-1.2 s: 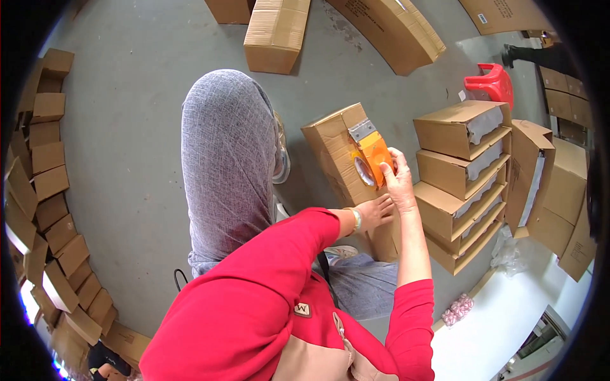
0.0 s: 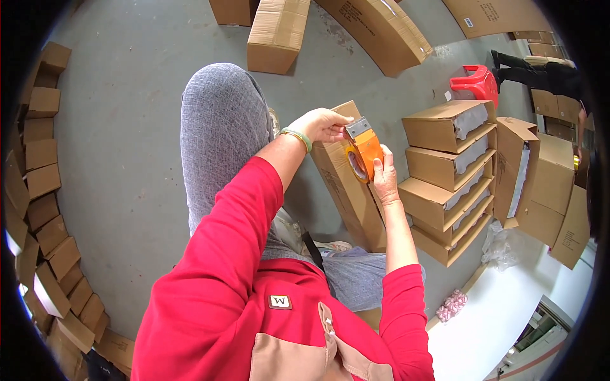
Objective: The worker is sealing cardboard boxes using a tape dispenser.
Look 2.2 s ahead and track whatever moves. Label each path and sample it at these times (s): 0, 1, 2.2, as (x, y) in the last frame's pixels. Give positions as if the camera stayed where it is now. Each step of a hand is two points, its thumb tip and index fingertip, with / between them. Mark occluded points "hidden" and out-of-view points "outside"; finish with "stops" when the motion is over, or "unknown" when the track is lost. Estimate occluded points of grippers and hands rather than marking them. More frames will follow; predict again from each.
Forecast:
orange tape dispenser: (364, 150) (355, 144) (367, 197)
left hand: (352, 120)/(350, 124) (325, 108)/(322, 101) (320, 165)/(363, 157)
right hand: (376, 157)/(380, 145) (359, 150)/(371, 134) (363, 220)/(384, 193)

